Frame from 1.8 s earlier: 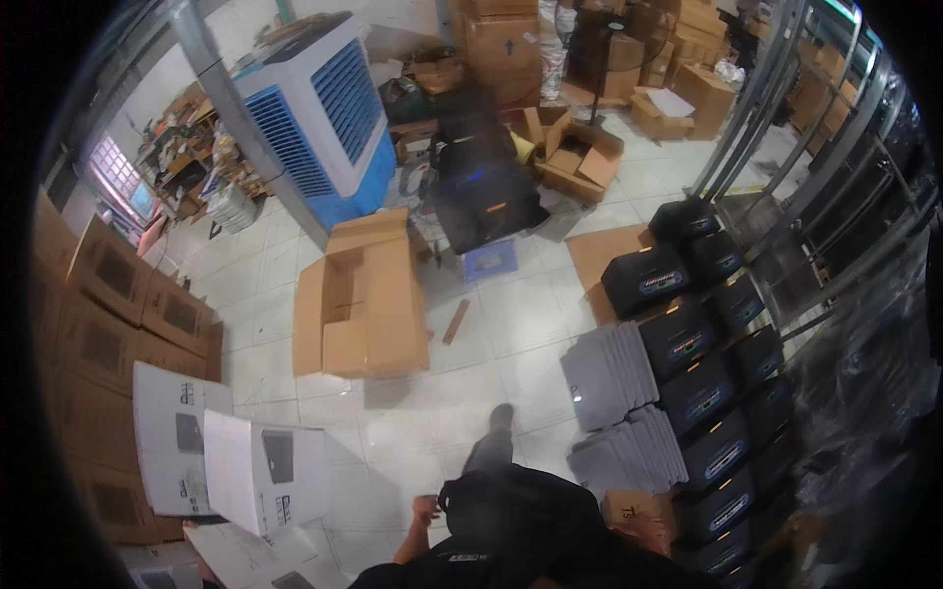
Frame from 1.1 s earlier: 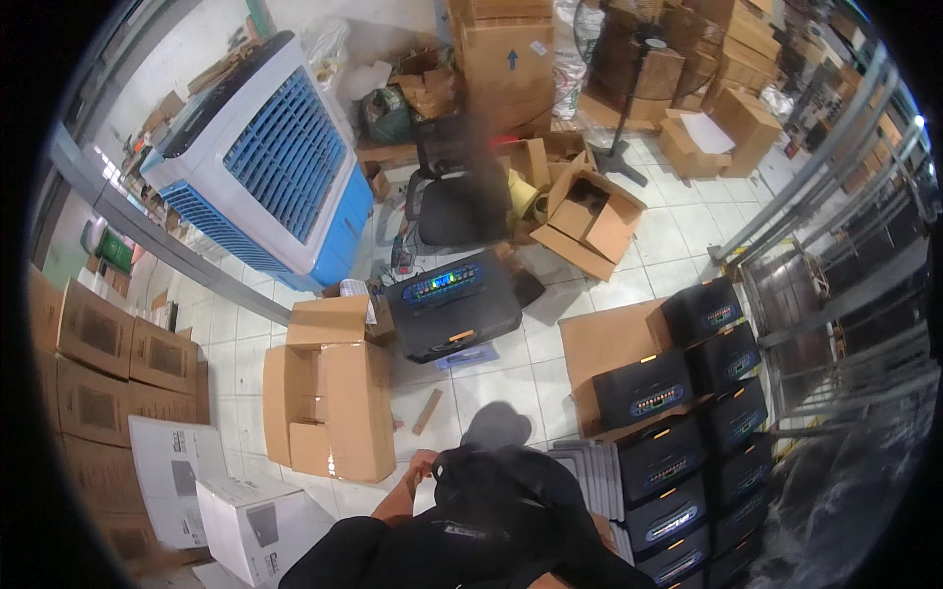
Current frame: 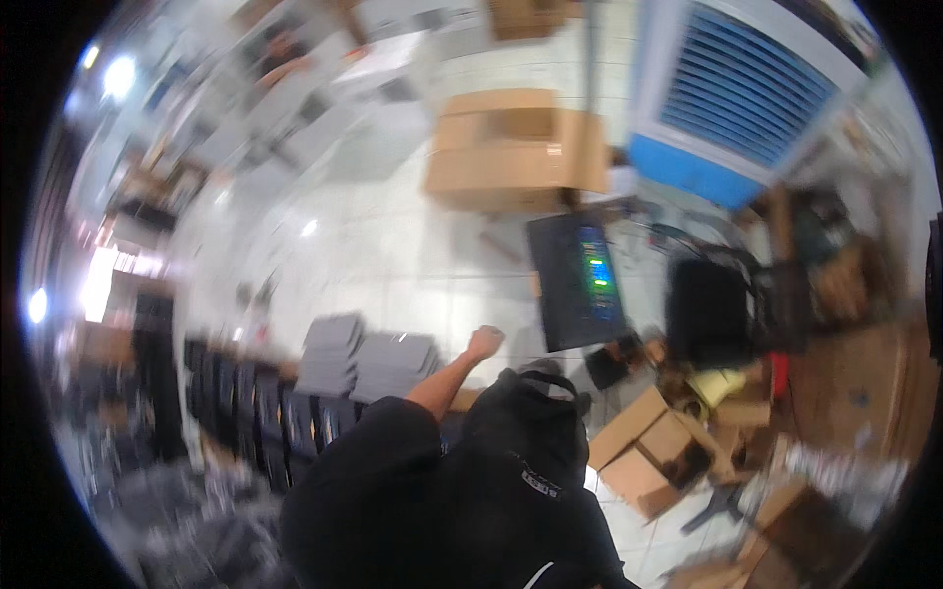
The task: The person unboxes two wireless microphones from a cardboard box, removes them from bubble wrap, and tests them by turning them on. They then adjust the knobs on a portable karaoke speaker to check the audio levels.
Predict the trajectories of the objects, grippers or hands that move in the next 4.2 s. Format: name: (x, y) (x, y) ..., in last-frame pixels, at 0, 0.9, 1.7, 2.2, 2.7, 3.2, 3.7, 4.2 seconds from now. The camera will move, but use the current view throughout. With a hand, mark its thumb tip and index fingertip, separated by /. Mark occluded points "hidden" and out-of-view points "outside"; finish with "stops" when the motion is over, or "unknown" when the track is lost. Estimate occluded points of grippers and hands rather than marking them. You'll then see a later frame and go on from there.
small brown BEST cardboard box: (476, 454) (638, 396) (643, 414) (648, 441) (653, 468) (656, 494) (564, 539) (536, 572)
gray speaker grille panel: (395, 353) (395, 353) (395, 353) (395, 353) (394, 351) (388, 265) (506, 162) (509, 168)
left hand: (505, 336)/(502, 338) (418, 364)/(423, 364) (448, 397)/(449, 404) (422, 377)/(426, 382) (419, 369)/(422, 379) (400, 293)/(401, 291) (506, 178)/(508, 181) (451, 292)/(448, 300)
right hand: (569, 502)/(583, 513) (614, 431)/(667, 400) (647, 432)/(666, 407) (643, 480)/(668, 469) (651, 549)/(679, 543) (631, 524)/(664, 520) (542, 561)/(559, 568) (530, 567)/(546, 575)

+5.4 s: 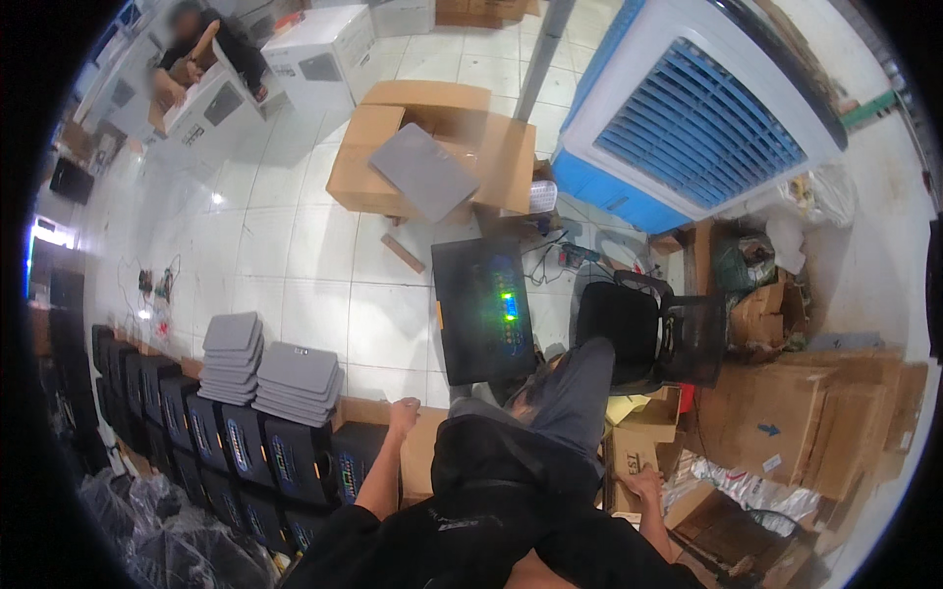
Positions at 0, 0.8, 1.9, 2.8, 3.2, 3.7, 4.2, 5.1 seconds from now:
small brown BEST cardboard box: (634, 468) (654, 280) (590, 232) (518, 164) (568, 182) (493, 168) (536, 197) (583, 327)
left hand: (418, 401)/(418, 401) (467, 393)/(468, 418) (494, 379)/(482, 394) (492, 379)/(482, 393) (492, 377)/(481, 391) (500, 371)/(481, 380) (527, 351)/(498, 370) (564, 358)/(561, 333)
right hand: (614, 479)/(647, 466) (650, 295)/(656, 268) (595, 234)/(588, 214) (521, 160)/(525, 153) (582, 159)/(580, 170) (552, 182)/(546, 184) (565, 219)/(538, 205) (572, 329)/(556, 321)

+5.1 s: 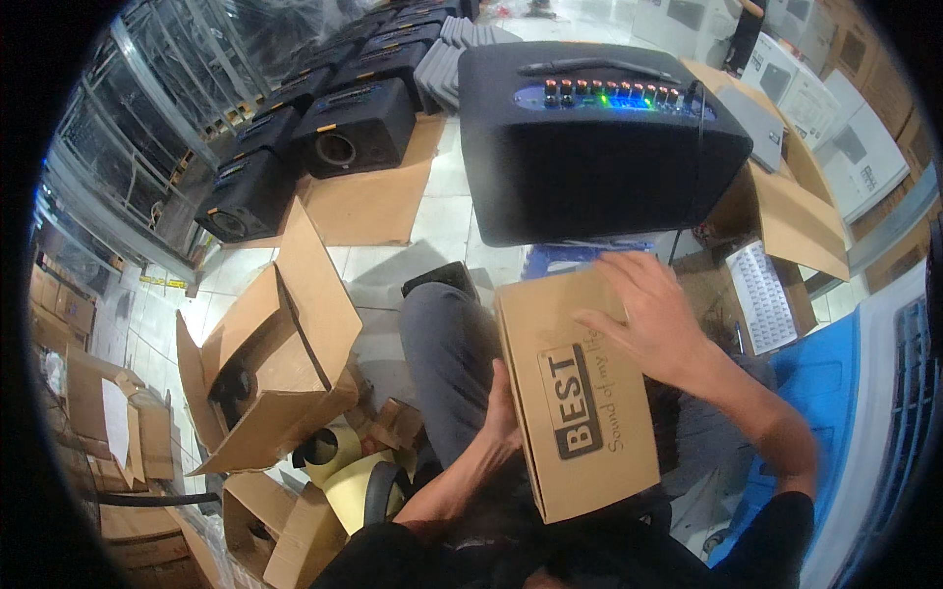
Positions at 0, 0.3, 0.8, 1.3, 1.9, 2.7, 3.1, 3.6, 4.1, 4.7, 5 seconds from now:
small brown BEST cardboard box: (578, 390) (581, 416) (581, 429) (591, 420) (599, 408) (581, 366) (579, 359) (593, 338) (631, 360) (643, 420) (640, 422)
black wireless microphone with orange button: hidden hidden hidden (557, 427) (577, 426) (562, 389) (564, 386) (581, 390) (618, 405) (635, 465) (633, 470)
black microphone battery cover: hidden hidden hidden hidden hidden (600, 452) (620, 434) (673, 411) (724, 416) (743, 461) (740, 471)
clear bubble wrap sleeve: hidden hidden hidden (557, 416) (573, 417) (551, 380) (554, 381) (568, 388) (598, 394) (610, 454) (618, 455)
bubble-wrapped wireless microphone: hidden hidden hidden (624, 422) (638, 402) (627, 365) (626, 350) (634, 297) (674, 303) (698, 357) (693, 369)
left hand: (489, 358)/(553, 353) (516, 368)/(563, 370) (540, 377)/(577, 387) (533, 365)/(587, 381) (527, 363)/(578, 376) (491, 361)/(538, 349) (488, 371)/(527, 345) (450, 403)/(500, 340) (392, 375)/(447, 334) (355, 436)/(403, 374) (447, 477)/(447, 374)
right hand: (585, 321)/(601, 275) (560, 338)/(564, 320) (583, 347)/(589, 332) (698, 299)/(688, 299) (705, 443)/(711, 399) (649, 451)/(671, 437) (653, 402)/(667, 380) (696, 417)/(702, 392) (774, 384)/(754, 375) (796, 429)/(775, 406) (793, 426)/(778, 406)

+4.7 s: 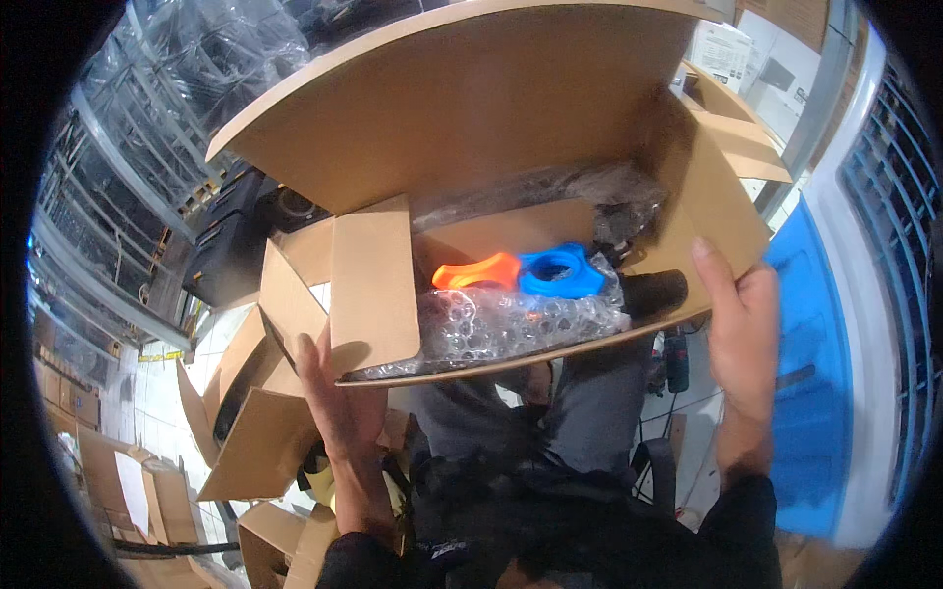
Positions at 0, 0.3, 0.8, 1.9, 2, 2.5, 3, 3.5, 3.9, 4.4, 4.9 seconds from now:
small brown BEST cardboard box: (523, 272) (529, 281) (542, 334) (537, 367) (537, 375) (541, 361) stops
black wireless microphone with orange button: (530, 317) (538, 330) (539, 370) (546, 399) (543, 413) (568, 413) (599, 395) (664, 409) (447, 399) (431, 397) (428, 399)
black microphone battery cover: (653, 292) (658, 306) (614, 349) hidden hidden hidden (660, 387) (732, 399) (527, 417) (522, 398) (522, 402)
clear bubble wrap sleeve: (513, 321) (531, 331) (535, 383) (538, 407) (538, 407) (545, 398) (550, 391) (499, 387) (479, 378) stops
bubble-wrapped wireless microphone: (538, 196) (548, 214) (552, 299) hidden hidden hidden hidden hidden hidden hidden hidden
left hand: (302, 344)/(342, 300) (365, 353)/(377, 299) (447, 382)/(437, 344) (461, 409)/(462, 379) (446, 409)/(450, 383) (538, 422)/(538, 385) (531, 416)/(527, 377) (545, 435)/(535, 397) (436, 404)/(452, 373) (407, 391)/(418, 380) (386, 393)/(407, 380)
right hand: (699, 242)/(676, 241) (709, 254)/(693, 252) (652, 335)/(644, 341) (581, 408)/(585, 381) (590, 409)/(592, 379) (604, 403)/(602, 377) (659, 386)/(677, 385) (740, 383)/(731, 398) (520, 457)/(505, 451) (528, 436)/(510, 409) (534, 429)/(515, 418)

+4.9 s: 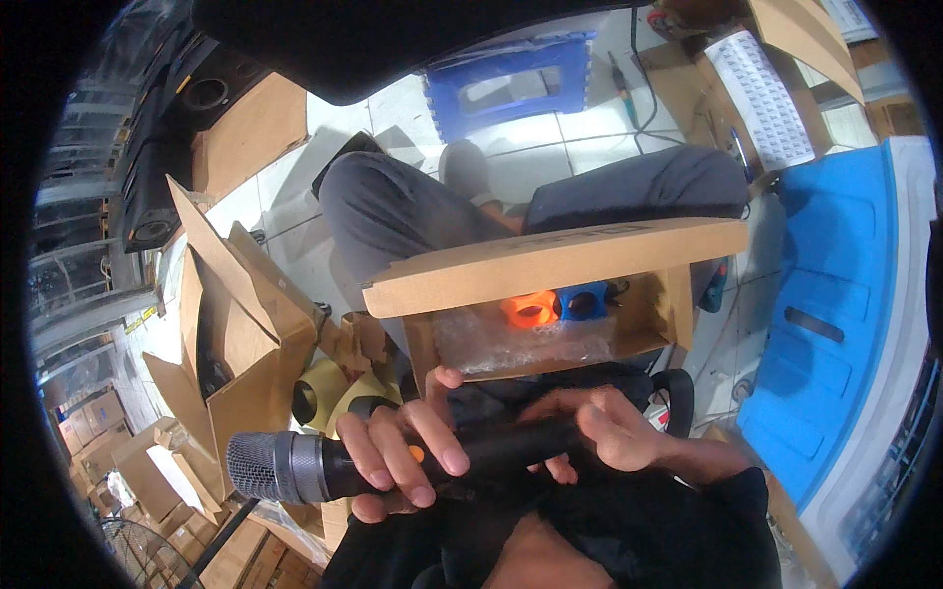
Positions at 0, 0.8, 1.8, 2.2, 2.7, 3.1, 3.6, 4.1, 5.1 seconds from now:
black wireless microphone with orange button: (405, 458) (344, 441) (344, 395) (337, 377) (322, 404) (306, 405) (298, 407) (290, 407) (301, 399)
black microphone battery cover: (538, 440) (543, 347) hidden hidden hidden hidden hidden hidden hidden
left hand: (352, 511)/(370, 475) (278, 465)/(296, 449) (284, 380)/(322, 373) (288, 366)/(329, 343) (278, 376)/(301, 389) (273, 364)/(289, 386) (268, 363)/(281, 388) (257, 366)/(271, 396) (271, 349)/(283, 389)
right hand: (552, 455)/(522, 409) (571, 365)/(562, 328) (542, 297)/(526, 275) (553, 287)/(543, 267) (563, 303)/(573, 291) (558, 308)/(557, 287) (561, 309)/(561, 286) (565, 302)/(563, 287) (556, 305)/(547, 278)

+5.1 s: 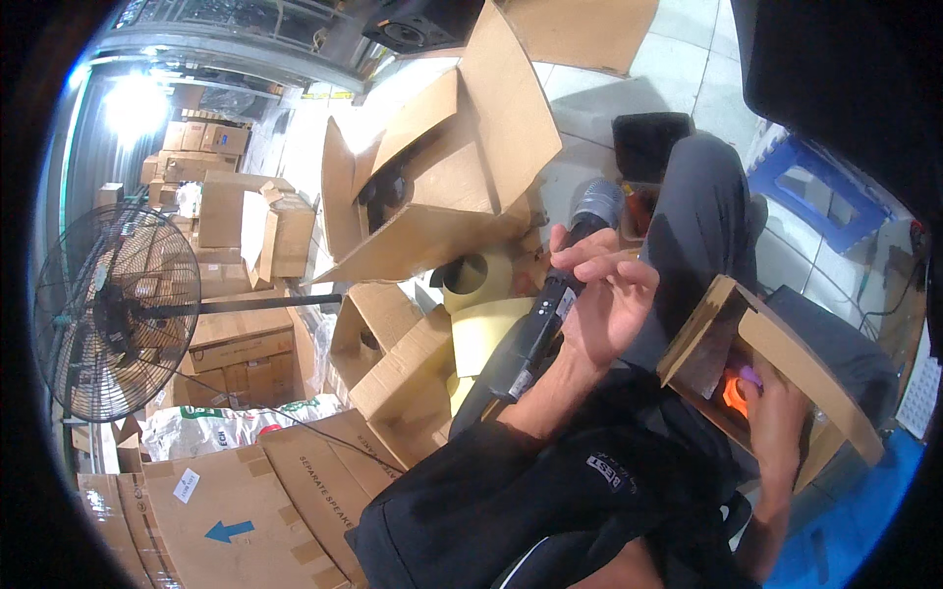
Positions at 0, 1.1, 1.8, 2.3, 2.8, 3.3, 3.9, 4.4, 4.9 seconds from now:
black wireless microphone with orange button: (557, 292) (619, 297) (633, 295) (628, 292) (603, 315) (640, 461) (668, 421) (691, 431) hidden
purple battery: (750, 377) (703, 440) (674, 423) (650, 402) (632, 401) hidden hidden hidden hidden
bubble-wrapped wireless microphone: hidden hidden hidden hidden hidden hidden hidden (766, 467) (727, 553)
left hand: (563, 225)/(550, 269) (619, 263)/(636, 275) (644, 266)/(651, 286) (637, 260)/(649, 287) (625, 295)/(635, 307) (626, 503)/(664, 459) (670, 450)/(694, 423) (732, 437)/(767, 413) (725, 480)/(754, 468)
right hand: (749, 384)/(760, 360) (696, 464)/(720, 403) (632, 422)/(667, 394) (619, 453)/(659, 371) (624, 420)/(644, 386) (785, 420)/(794, 401) (798, 422)/(810, 400) (765, 491)/(777, 489) (736, 570)/(760, 554)

